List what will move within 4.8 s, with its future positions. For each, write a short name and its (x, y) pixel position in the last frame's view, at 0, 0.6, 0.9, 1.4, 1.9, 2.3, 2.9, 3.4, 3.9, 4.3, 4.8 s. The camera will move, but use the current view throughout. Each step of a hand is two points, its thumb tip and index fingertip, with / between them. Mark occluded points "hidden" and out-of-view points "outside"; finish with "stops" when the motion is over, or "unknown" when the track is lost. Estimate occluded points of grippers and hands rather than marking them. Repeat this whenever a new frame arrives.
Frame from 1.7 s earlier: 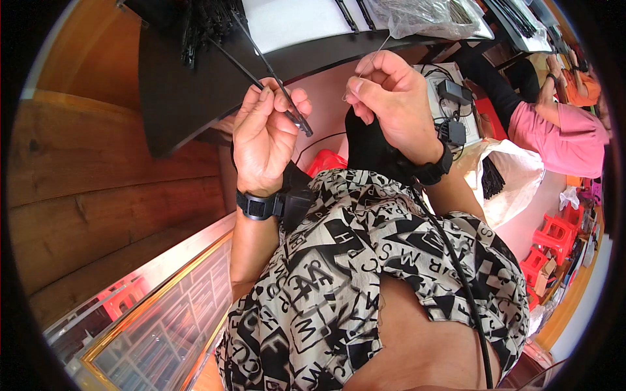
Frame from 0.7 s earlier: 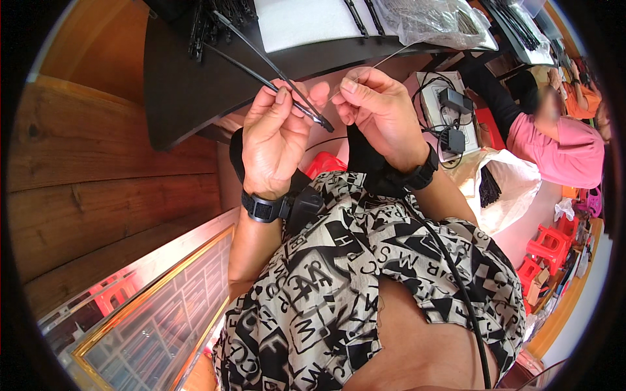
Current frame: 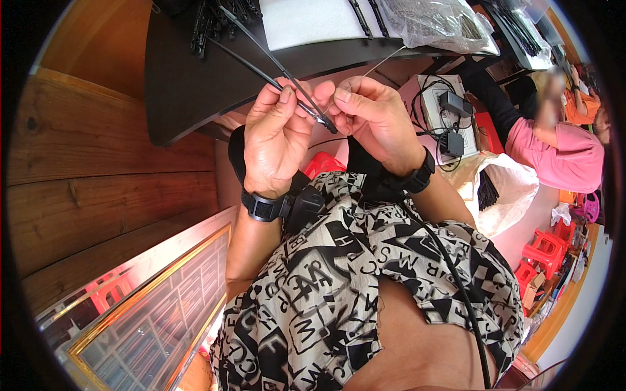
black hinged umbrella rib: (282, 81) (282, 80) (278, 80) (286, 87) (315, 93) (317, 94) (323, 94) (322, 96) (335, 71) (196, 2) hidden
thin metal wire: (364, 77) (364, 75) (367, 74) (358, 73) (325, 67) (330, 67) (348, 75) (346, 75) (344, 57) hidden hidden
black hinged umbrella rib: (359, 16) (359, 16) (359, 16) (359, 16) (359, 16) (359, 16) (359, 16) (359, 16) (359, 16) (359, 16) outside
left hand: (285, 95)/(292, 82) (285, 95)/(292, 84) (288, 92)/(297, 85) (304, 96)/(311, 91) (319, 115)/(326, 122) (322, 120)/(325, 123) (321, 118)/(324, 121) (322, 118)/(323, 124) (322, 121)/(322, 119) (205, 6)/(205, 17) (333, 12)/(307, 16)
right hand: (342, 89)/(340, 95) (343, 91)/(339, 95) (344, 89)/(340, 94) (337, 89)/(334, 93) (341, 81)/(337, 82) (334, 91)/(334, 83) (336, 92)/(342, 94) (337, 94)/(345, 97) (337, 77)/(351, 36) (354, 84)/(359, 58) (425, 69)/(425, 56)

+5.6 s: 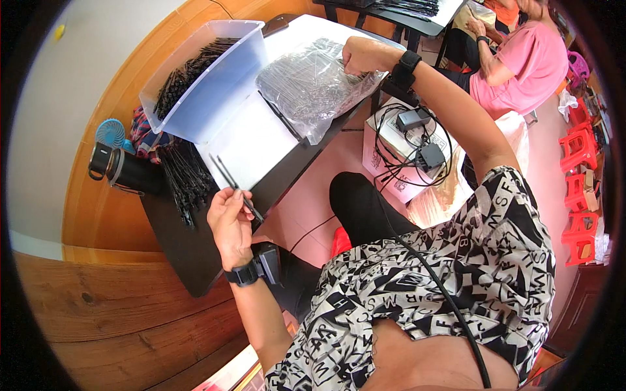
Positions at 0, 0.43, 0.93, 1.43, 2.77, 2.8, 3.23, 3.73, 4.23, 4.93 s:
thin metal wire: hidden hidden hidden hidden hidden hidden hidden (376, 88) (371, 79) (369, 76)
right hand: (350, 74)/(350, 69) (363, 70)/(364, 68) (356, 71)/(364, 72) (360, 73)/(364, 74) (373, 86)/(379, 95) (374, 86)/(380, 95) (376, 85)/(379, 93) (395, 89)/(395, 98) (379, 79)/(384, 91) (374, 80)/(381, 87)

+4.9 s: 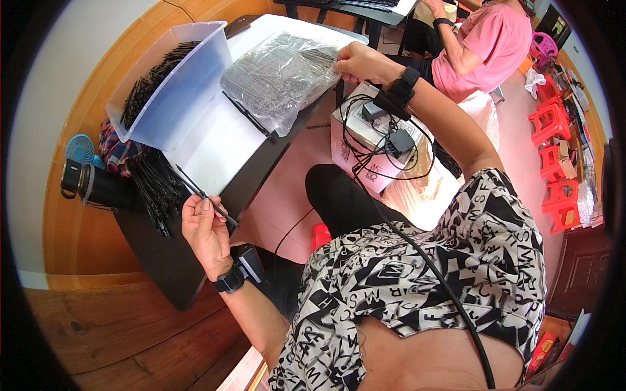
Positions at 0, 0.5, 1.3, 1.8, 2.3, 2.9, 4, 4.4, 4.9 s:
black hinged umbrella rib: (206, 198) (200, 209) (237, 230) (235, 238) (234, 245) (235, 250) (249, 224) stops
thin metal wire: (331, 65) (384, 61) (231, 236) (253, 202) (259, 195) (255, 212) (252, 189) (251, 186) (253, 176)
left hand: (206, 200)/(202, 195) (203, 207)/(199, 207) (244, 232)/(241, 233) (240, 234)/(236, 230) (234, 243)/(234, 238) (239, 248)/(232, 241) (268, 226)/(268, 224) (276, 232)/(276, 233) (270, 231)/(274, 230)
right hand: (336, 68)/(343, 75) (398, 64)/(398, 64) (268, 234)/(278, 234) (264, 214)/(268, 220) (260, 204)/(259, 210) (258, 219)/(268, 224) (254, 209)/(258, 213) (245, 187)/(251, 192) (248, 170)/(250, 188)

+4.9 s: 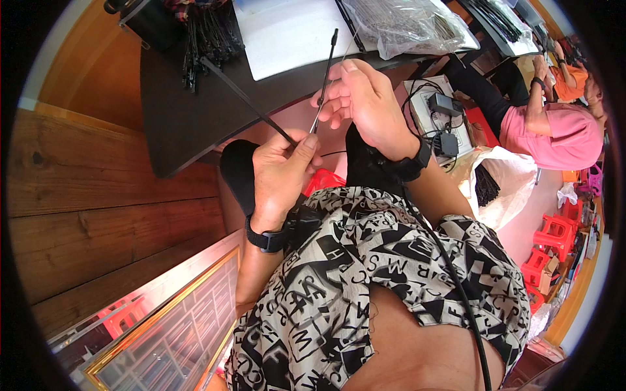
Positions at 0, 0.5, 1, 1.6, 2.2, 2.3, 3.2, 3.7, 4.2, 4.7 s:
black hinged umbrella rib: (295, 122) (296, 121) (303, 115) (308, 117) (314, 110) (313, 108) hidden hidden hidden hidden
black hinged umbrella rib: (350, 23) (350, 23) (350, 23) (350, 23) (350, 23) (350, 23) (350, 23) (350, 23) (316, 24) (290, 41)
thin metal wire: hidden hidden hidden hidden hidden hidden hidden (423, 40) (451, 56) (387, 76)
left hand: (313, 138)/(316, 141) (306, 134)/(309, 141) (312, 137)/(316, 146) (315, 136)/(318, 149) (322, 137)/(322, 147) (324, 141)/(324, 147) (260, 32)/(254, 42) (319, 38)/(304, 40) (299, 42)/(288, 44) (279, 69)/(271, 53)
right hand: (340, 64)/(323, 83) (323, 91)/(329, 89) (320, 98)/(328, 95) (324, 95)/(328, 96) (322, 89)/(330, 45) (321, 89)/(330, 45) (456, 75)/(451, 71) (433, 50)/(435, 52) (465, 65)/(468, 66) (388, 92)/(388, 88)

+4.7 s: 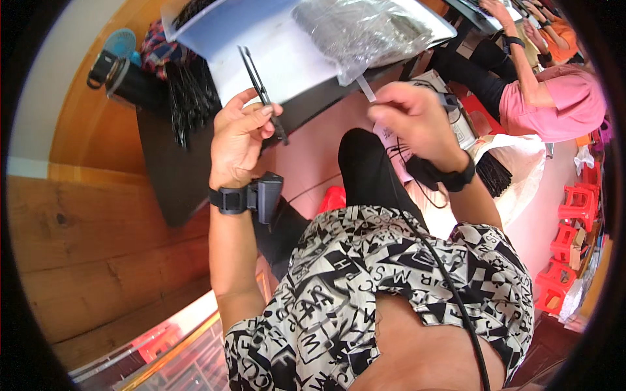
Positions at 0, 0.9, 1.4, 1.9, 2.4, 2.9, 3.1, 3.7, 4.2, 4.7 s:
black hinged umbrella rib: (264, 96) (260, 181) (256, 184) (248, 191) (252, 178) (294, 151) (296, 152) (297, 152) (300, 151) (303, 149)
thin metal wire: (372, 97) (332, 119) (326, 120) (323, 128) (329, 118) (312, 112) (312, 102) (328, 105) (330, 103) (329, 100)
left hand: (269, 108)/(261, 91) (278, 157)/(277, 148) (278, 154)/(283, 144) (276, 157)/(277, 147) (283, 148)/(284, 143) (314, 163)/(313, 163) (313, 163)/(314, 163) (312, 163)/(312, 163) (313, 163)/(316, 164) (313, 154)/(315, 153)
right hand: (374, 113)/(375, 108) (327, 134)/(328, 138) (320, 141)/(319, 147) (318, 143)/(320, 150) (317, 136)/(317, 139) (322, 118)/(316, 132) (316, 123)/(316, 128) (321, 117)/(324, 117) (322, 123)/(325, 126) (320, 121)/(325, 124)

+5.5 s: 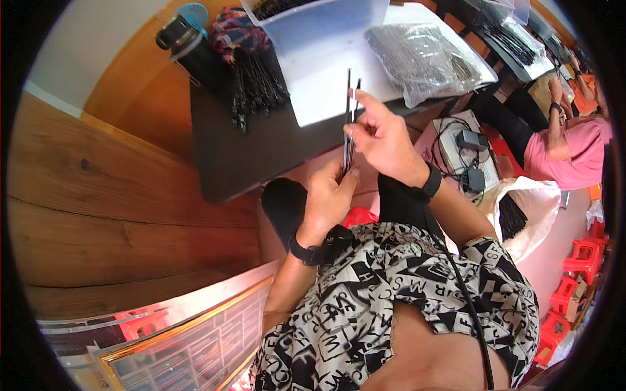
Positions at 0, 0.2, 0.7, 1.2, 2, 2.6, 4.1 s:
black hinged umbrella rib: (349, 127) (319, 85) hidden hidden hidden hidden hidden
bundle of black umbrella ribs: (256, 84) (256, 84) (256, 84) (256, 88) (255, 93) (244, 84) (196, 20)
left hand: (354, 169)/(354, 166) (299, 142)/(301, 144) (236, 89)/(232, 104) (248, 70)/(247, 83) (246, 68)/(254, 74) (252, 70)/(239, 64) outside
right hand: (350, 129)/(352, 98) (328, 120)/(333, 74) (271, 71)/(273, 74) (252, 67)/(254, 71) (245, 86)/(249, 89) (252, 91)/(238, 58) (331, 118)/(325, 110)

